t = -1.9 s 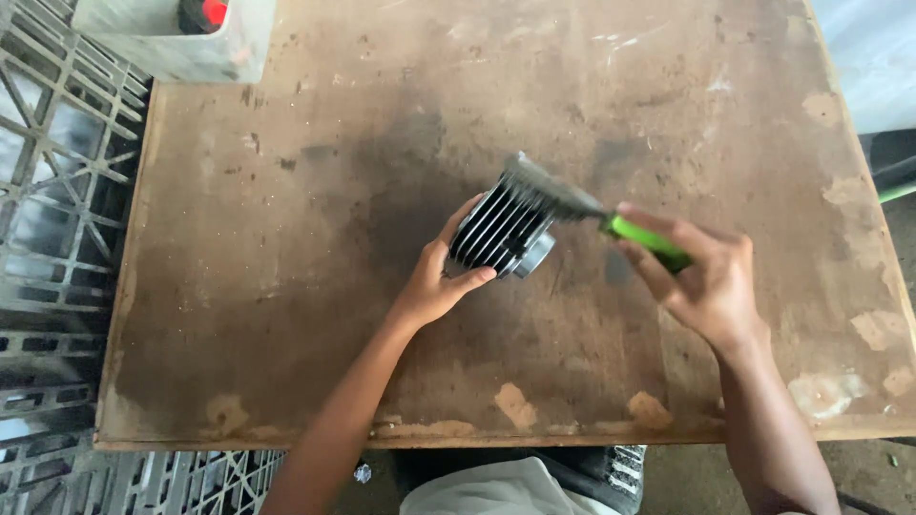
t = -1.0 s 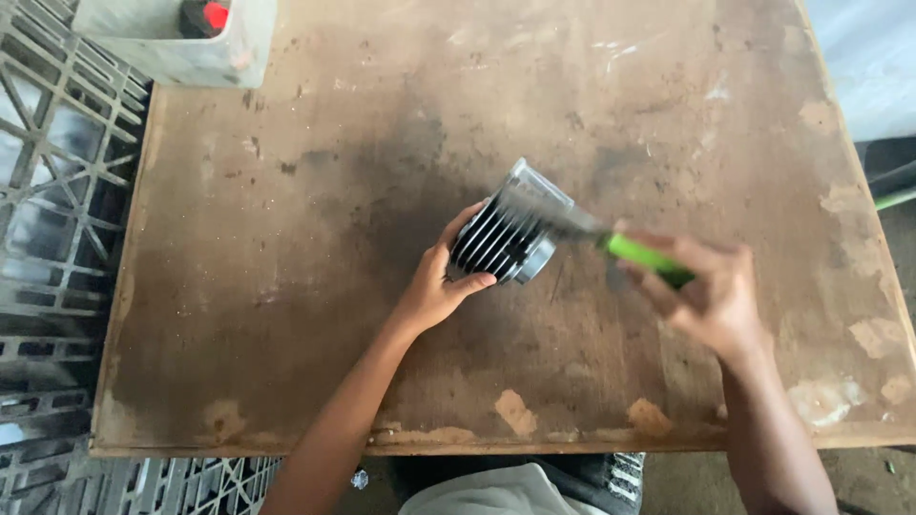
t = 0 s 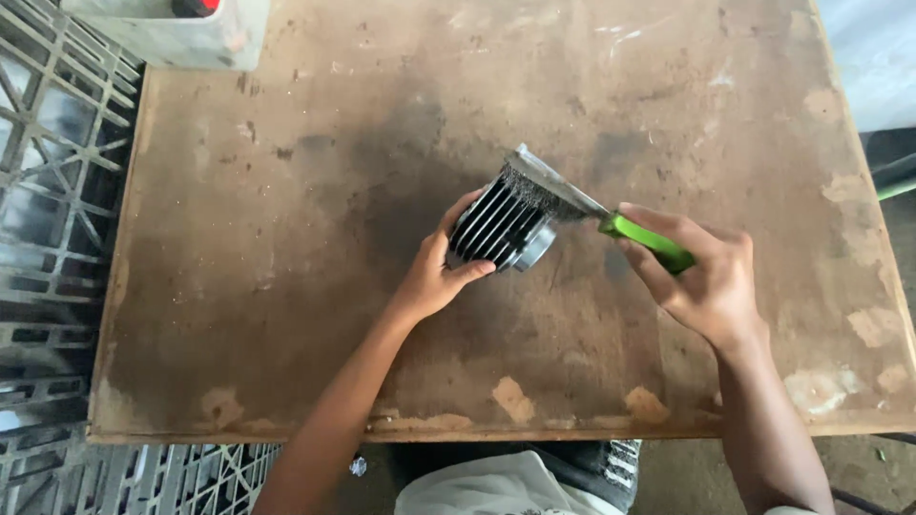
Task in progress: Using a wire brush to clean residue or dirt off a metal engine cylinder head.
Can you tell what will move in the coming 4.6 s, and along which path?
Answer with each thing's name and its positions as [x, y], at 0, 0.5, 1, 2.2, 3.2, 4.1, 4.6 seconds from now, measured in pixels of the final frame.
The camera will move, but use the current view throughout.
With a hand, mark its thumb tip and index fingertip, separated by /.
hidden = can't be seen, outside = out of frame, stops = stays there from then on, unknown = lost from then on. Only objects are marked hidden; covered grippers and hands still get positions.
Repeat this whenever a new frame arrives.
green-handled wire brush: [601, 216] [574, 256] [580, 244] [564, 264] [597, 224] [571, 256] [585, 242]
right hand: [630, 249]/[630, 210] [615, 290]/[599, 249] [622, 278]/[610, 237] [607, 293]/[593, 261] [628, 255]/[621, 219] [607, 285]/[596, 251] [622, 267]/[613, 238]

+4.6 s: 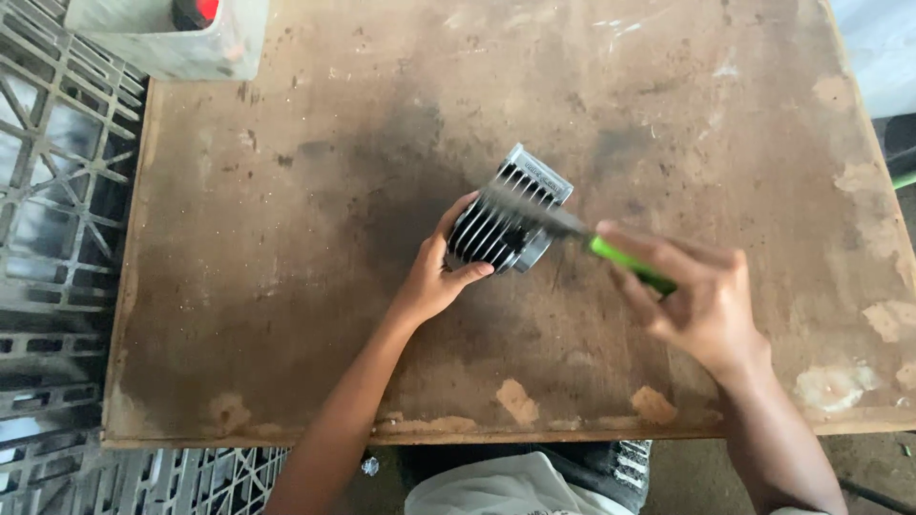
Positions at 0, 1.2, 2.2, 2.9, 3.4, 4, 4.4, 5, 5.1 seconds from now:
green-handled wire brush: [584, 237] [601, 216] [579, 245] [598, 223] [576, 246] [603, 216] [605, 213] [557, 269] [589, 237]
right hand: [622, 262]/[613, 233] [633, 245]/[632, 208] [621, 278]/[608, 243] [631, 255]/[626, 216] [620, 283]/[605, 239] [633, 250]/[634, 206] [633, 248]/[636, 202] [603, 299]/[585, 266] [615, 265]/[614, 231]

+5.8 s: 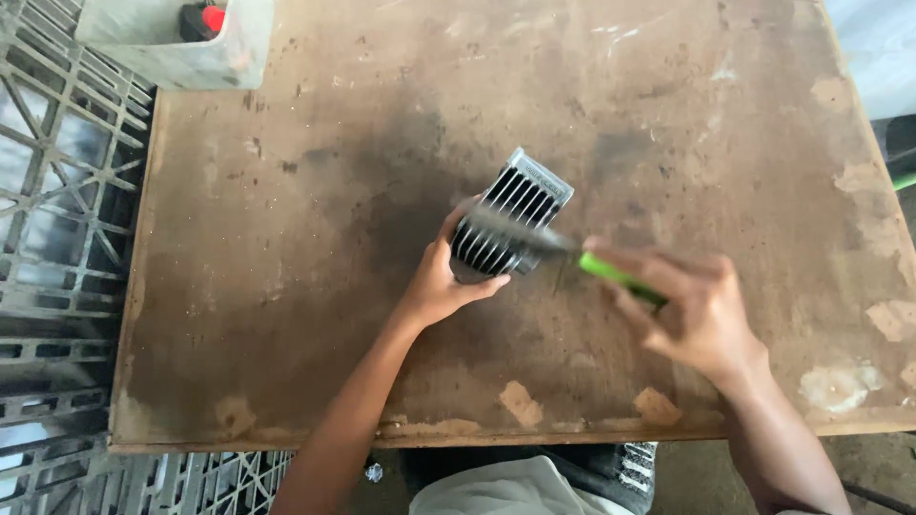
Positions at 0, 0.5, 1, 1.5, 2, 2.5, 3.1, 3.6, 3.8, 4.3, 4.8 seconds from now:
green-handled wire brush: [572, 253] [590, 228] [589, 235] [583, 241] [595, 227] [579, 242] [592, 234] [572, 250] [590, 234] [564, 260] [576, 236]
right hand: [614, 281]/[597, 251] [620, 256]/[618, 218] [622, 263]/[617, 225] [618, 270]/[619, 232] [631, 254]/[628, 216] [622, 279]/[614, 237] [630, 262]/[619, 232] [598, 268]/[603, 249] [613, 254]/[616, 234] [588, 282]/[593, 259] [594, 259]/[605, 241]

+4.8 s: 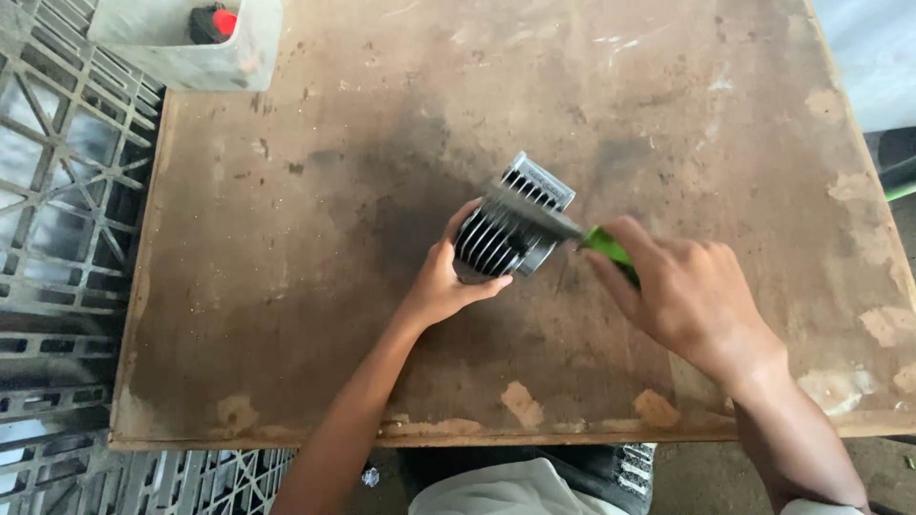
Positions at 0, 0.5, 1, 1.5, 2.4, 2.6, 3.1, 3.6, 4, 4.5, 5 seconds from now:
green-handled wire brush: [580, 233] [599, 217] [572, 243] [579, 237] [591, 215] [568, 243] [593, 210] [581, 230] [571, 238] [567, 238] [582, 222]
right hand: [597, 255]/[608, 238] [608, 238]/[634, 231] [585, 273]/[602, 247] [593, 262]/[605, 250] [607, 239]/[603, 241] [581, 267]/[589, 261] [600, 260]/[595, 249] [595, 260]/[592, 252] [593, 265]/[585, 255] [591, 264]/[589, 253] [607, 239]/[605, 229]

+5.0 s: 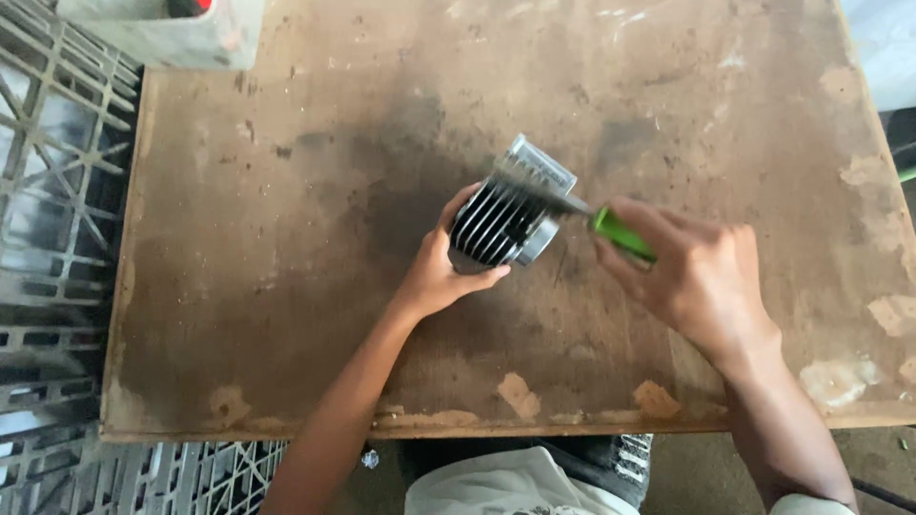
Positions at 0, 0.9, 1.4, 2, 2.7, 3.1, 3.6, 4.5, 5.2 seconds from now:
green-handled wire brush: [584, 210] [580, 214] [559, 237] [588, 197] [570, 223] [572, 223] [593, 197] [589, 206] [584, 209]
right hand: [609, 228]/[608, 218] [607, 234]/[606, 209] [592, 267]/[587, 228] [619, 225]/[625, 189] [603, 253]/[602, 214] [606, 244]/[607, 214] [619, 219]/[631, 188] [616, 233]/[614, 203] [616, 223]/[617, 208]

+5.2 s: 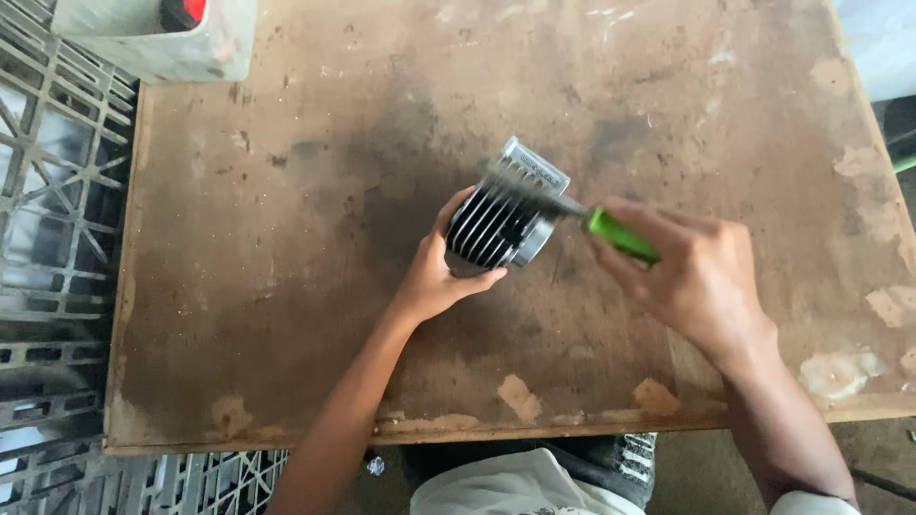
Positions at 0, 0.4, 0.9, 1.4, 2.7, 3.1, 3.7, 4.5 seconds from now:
green-handled wire brush: [577, 210] [570, 219] [584, 209] [598, 194] [587, 206] [582, 205] [586, 201] [574, 215]
right hand: [609, 223]/[609, 208] [601, 237]/[600, 213] [611, 226]/[606, 206] [628, 221]/[626, 190] [608, 256]/[602, 224] [613, 236]/[611, 200] [612, 228]/[615, 196] [604, 246]/[603, 209]

